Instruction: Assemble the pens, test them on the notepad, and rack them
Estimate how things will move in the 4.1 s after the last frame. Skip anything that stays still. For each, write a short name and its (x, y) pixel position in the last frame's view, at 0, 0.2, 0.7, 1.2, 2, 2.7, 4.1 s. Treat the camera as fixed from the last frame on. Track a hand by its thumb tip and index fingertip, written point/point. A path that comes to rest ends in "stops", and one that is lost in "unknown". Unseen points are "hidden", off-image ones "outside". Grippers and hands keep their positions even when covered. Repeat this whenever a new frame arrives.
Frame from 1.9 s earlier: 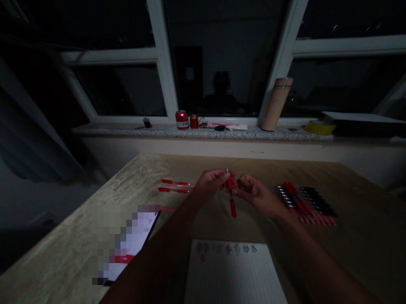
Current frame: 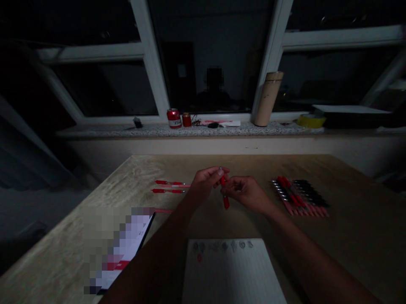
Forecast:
red pen: (225, 191) (225, 191) (224, 191) (224, 191) (224, 192) (224, 191) (227, 175)
left hand: (224, 171)/(230, 172) (224, 171)/(230, 174) (224, 171)/(223, 174) (223, 170)/(222, 172) (224, 171)/(224, 169) (224, 170)/(225, 171) (208, 162)/(208, 164)
right hand: (223, 192)/(224, 193) (223, 193)/(224, 194) (222, 192)/(222, 193) (222, 192)/(222, 194) (223, 192)/(222, 194) (223, 193)/(223, 194) (240, 169)/(236, 173)

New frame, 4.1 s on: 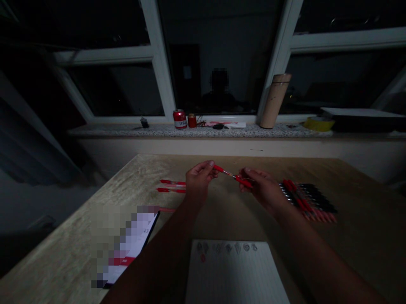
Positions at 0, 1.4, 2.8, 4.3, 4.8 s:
red pen: (232, 176) (249, 175) (250, 175) (235, 236) (237, 235)
left hand: (214, 163)/(213, 164) (231, 174)/(228, 173) (232, 176)/(228, 174) (213, 242)/(213, 242) (213, 240)/(213, 241)
right hand: (245, 170)/(241, 174) (276, 162)/(265, 180) (276, 163)/(268, 178) (215, 250)/(229, 249) (216, 244)/(229, 246)

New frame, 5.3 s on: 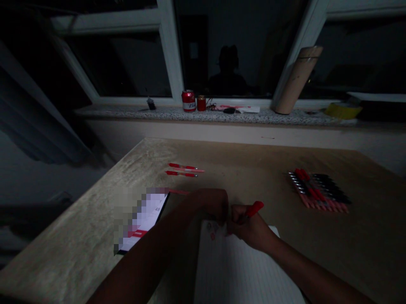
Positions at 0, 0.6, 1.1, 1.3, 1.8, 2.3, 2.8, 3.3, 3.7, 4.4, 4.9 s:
red pen: (246, 217) (245, 219) (245, 219) (246, 217) (247, 217) (247, 217) (247, 217) (245, 217) (259, 203) (256, 190) (256, 189)
left hand: (221, 222)/(222, 223) (221, 223)/(221, 220) (221, 223)/(221, 220) (222, 222)/(222, 220) (223, 225)/(223, 220) (222, 223)/(223, 221) (223, 222)/(222, 220) (222, 223)/(221, 220) (231, 215)/(231, 216) (242, 199)/(236, 203) (240, 195)/(235, 203)
right hand: (226, 226)/(240, 227) (225, 226)/(238, 228) (226, 226)/(239, 228) (227, 224)/(240, 226) (229, 224)/(241, 227) (227, 223)/(240, 227) (227, 225)/(240, 227) (226, 228)/(239, 228) (236, 203)/(248, 209) (277, 175)/(260, 189) (281, 176)/(259, 187)

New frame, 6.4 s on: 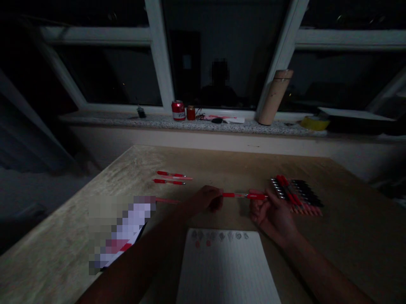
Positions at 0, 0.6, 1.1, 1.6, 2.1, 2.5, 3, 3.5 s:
red pen: (243, 195) (246, 198) (247, 198) (244, 198) (239, 195) (244, 192) (268, 182) (301, 192)
left hand: (223, 191)/(220, 205) (226, 193)/(224, 207) (225, 194)/(224, 205) (224, 191)/(223, 204) (219, 185)/(220, 198) (228, 180)/(227, 181) (259, 162)/(257, 165) (294, 200)/(294, 199)
right hand: (264, 191)/(253, 193) (268, 192)/(259, 195) (269, 193)/(261, 196) (263, 195)/(254, 197) (259, 204)/(254, 202) (261, 205)/(257, 205) (283, 203)/(284, 209) (311, 181)/(309, 180)

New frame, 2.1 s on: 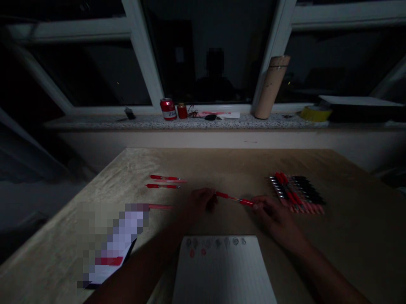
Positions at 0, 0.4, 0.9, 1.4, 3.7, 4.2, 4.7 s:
red pen: (235, 198) (241, 196) (268, 183) (304, 192) (298, 184) stops
left hand: (213, 189)/(215, 202) (222, 183)/(221, 184) (255, 161)/(252, 165) (292, 202)/(293, 201) unknown
right hand: (255, 207)/(251, 204) (258, 209)/(254, 207) (281, 205)/(283, 210) (311, 182)/(308, 179) (309, 196)/(307, 193) stops

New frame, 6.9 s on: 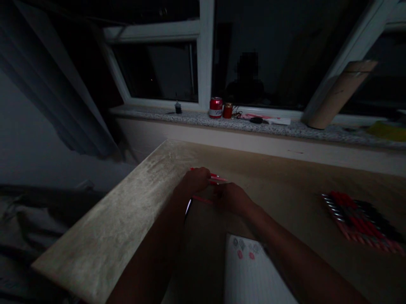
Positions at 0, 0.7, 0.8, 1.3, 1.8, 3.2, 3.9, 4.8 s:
red pen: (208, 182) (211, 179) (212, 178) (246, 175) (273, 196) (274, 205) stops
left hand: (210, 180)/(208, 182) (216, 186)/(211, 184) (221, 187)/(216, 187) (256, 189)/(254, 197) (271, 212)/(265, 213) (271, 208)/(260, 216) stops
right hand: (217, 198)/(216, 198) (223, 186)/(222, 186) (228, 186)/(226, 187) (257, 195)/(256, 198) (295, 184)/(280, 186) (296, 187)/(296, 204) (296, 188)/(295, 203) (300, 187)/(296, 203)

